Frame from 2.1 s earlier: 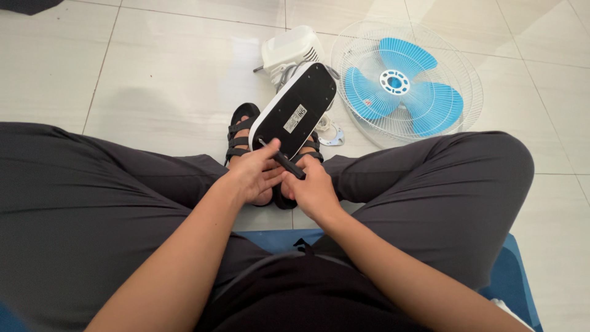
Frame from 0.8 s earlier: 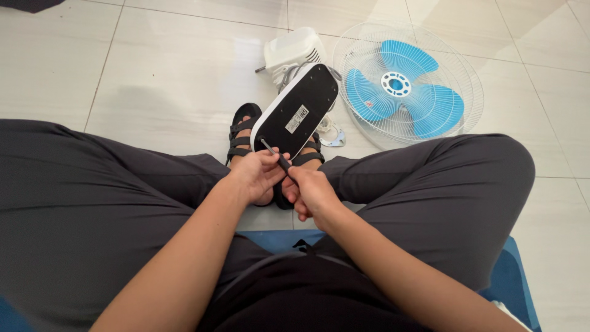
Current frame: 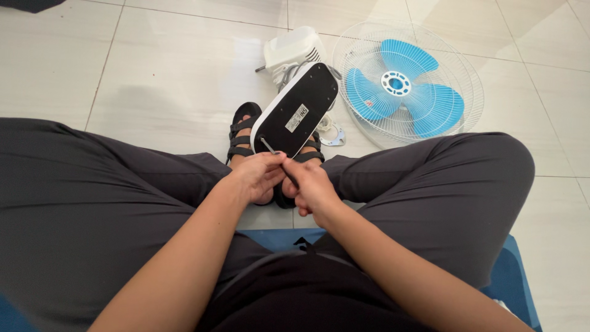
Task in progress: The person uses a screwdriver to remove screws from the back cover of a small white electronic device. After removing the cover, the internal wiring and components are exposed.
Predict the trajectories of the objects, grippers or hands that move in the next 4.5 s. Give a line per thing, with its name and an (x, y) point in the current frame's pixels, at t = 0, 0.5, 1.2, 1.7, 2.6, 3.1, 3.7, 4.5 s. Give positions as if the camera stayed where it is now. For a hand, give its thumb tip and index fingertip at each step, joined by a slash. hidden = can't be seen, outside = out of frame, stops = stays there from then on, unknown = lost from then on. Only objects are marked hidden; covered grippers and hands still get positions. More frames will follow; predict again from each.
right hand: (288, 163)/(294, 181) (287, 165)/(294, 173) (287, 175)/(291, 181) (284, 167)/(293, 168) (288, 172)/(289, 182) (288, 173)/(292, 180) (284, 171)/(293, 176) (289, 164)/(289, 176)

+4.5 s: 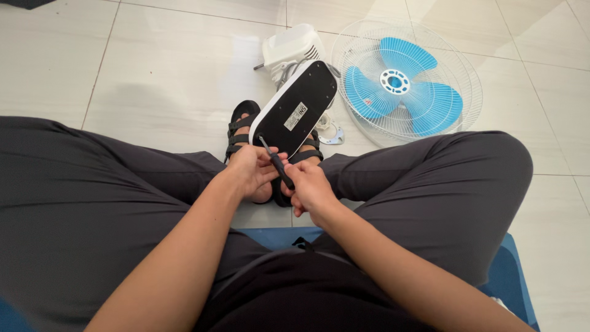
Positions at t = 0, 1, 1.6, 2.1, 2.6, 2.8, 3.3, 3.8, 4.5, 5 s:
black-handled screwdriver: (277, 162) (282, 160) (281, 159) (282, 161) (281, 163) (278, 163) (271, 166) (261, 182) (243, 165) (261, 97)
left hand: (272, 151)/(277, 150) (279, 149)/(282, 158) (279, 154)/(281, 154) (280, 151)/(282, 152) (278, 154)/(280, 153) (280, 151)/(277, 154) (269, 155)/(271, 151) (256, 162)/(261, 161) (239, 143)/(244, 146) (283, 97)/(264, 104)
right hand: (288, 162)/(288, 174) (283, 166)/(292, 170) (289, 162)/(294, 171) (290, 164)/(290, 181) (291, 165)/(289, 181) (281, 171)/(289, 175) (277, 177)/(280, 177) (273, 151)/(276, 148) (260, 138)/(269, 140) (263, 141)/(268, 136)

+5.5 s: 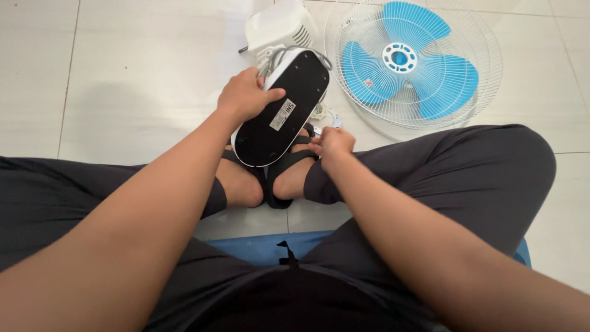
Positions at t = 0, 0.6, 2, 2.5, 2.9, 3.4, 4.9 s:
black-handled screwdriver: (256, 83) (250, 77) (226, 139) (222, 158) stops
white fan body with oval base: (285, 83) (283, 73) (268, 110) (258, 125) (256, 121) (253, 110) (258, 107)
black oval cover plate: (283, 109) (283, 101) (271, 138) (263, 154) (262, 148) (260, 138) (264, 135)
left hand: (281, 96)/(256, 92) (277, 86)/(251, 87) (250, 129)/(232, 140) (237, 145)/(235, 153) (236, 139)/(235, 144) (231, 131)/(234, 137) (237, 131)/(234, 139)
right hand: (323, 131)/(322, 131) (338, 108)/(335, 110) (308, 90)/(289, 94) (292, 99)/(283, 99) (285, 102)/(282, 85) (291, 155)/(298, 151) (296, 180)/(290, 183)

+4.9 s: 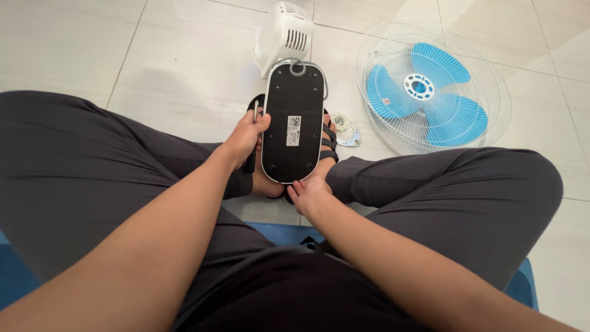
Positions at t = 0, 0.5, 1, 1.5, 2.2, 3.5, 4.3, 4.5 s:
black oval cover plate: (293, 124) (294, 123) (294, 124) (294, 123) (294, 125) (379, 121) (379, 154) (364, 162)
right hand: (313, 175)/(306, 178) (308, 183)/(301, 177) (314, 179)/(309, 173) (307, 181)/(317, 179) (325, 105)/(326, 102) (381, 113)/(368, 109) (378, 113)/(351, 114) (387, 105)/(344, 111)

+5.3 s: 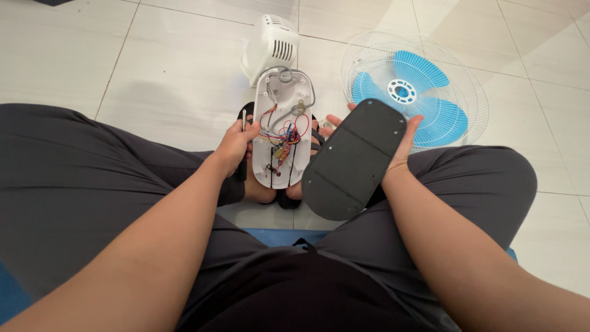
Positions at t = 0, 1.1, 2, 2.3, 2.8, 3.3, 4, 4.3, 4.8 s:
black-handled screwdriver: (242, 145) (245, 146) (239, 145) (242, 146) (246, 150) (256, 150) (288, 151) (289, 151) (264, 162)
white fan body with oval base: (282, 105) (284, 107) (280, 112) (285, 114) (292, 123) (301, 132) (318, 140) (320, 141) (307, 145)
black oval cover plate: (355, 160) (326, 204) stops
left hand: (258, 125)/(251, 134) (261, 125)/(254, 136) (254, 124)/(254, 133) (257, 122)/(252, 136) (263, 126)/(259, 130) (276, 131)/(281, 131) (311, 142)/(304, 129) (308, 147)/(302, 133) (281, 148)/(288, 135)
right hand: (428, 114)/(349, 103) (348, 130)/(345, 140) (305, 125)/(300, 113) (310, 124)/(303, 114) (320, 126)/(311, 118) (339, 94)/(309, 102) (359, 107)/(331, 114) (359, 107)/(333, 113) (345, 102)/(324, 106)

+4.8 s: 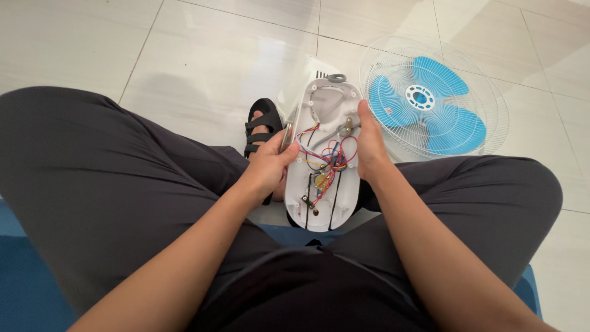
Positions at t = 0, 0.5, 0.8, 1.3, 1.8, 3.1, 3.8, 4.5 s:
black-handled screwdriver: (279, 157) (261, 172) (259, 175) (257, 168) (259, 153) hidden hidden hidden
white fan body with oval base: (323, 142) (312, 156) (310, 158) (309, 153) (310, 151) (307, 147) stops
left hand: (297, 144)/(304, 132) (279, 154)/(287, 154) (277, 153)/(285, 150) (271, 134)/(281, 145) (271, 128)/(281, 139) (308, 146)/(308, 129) (304, 123)/(292, 108) (310, 111)/(297, 98)
right hand: (365, 102)/(341, 104) (348, 102)/(328, 109) (350, 104)/(326, 108) (352, 102)/(324, 108) (352, 106)/(326, 119) (320, 137)/(317, 133) (315, 137)/(310, 139) (301, 159)/(303, 149)

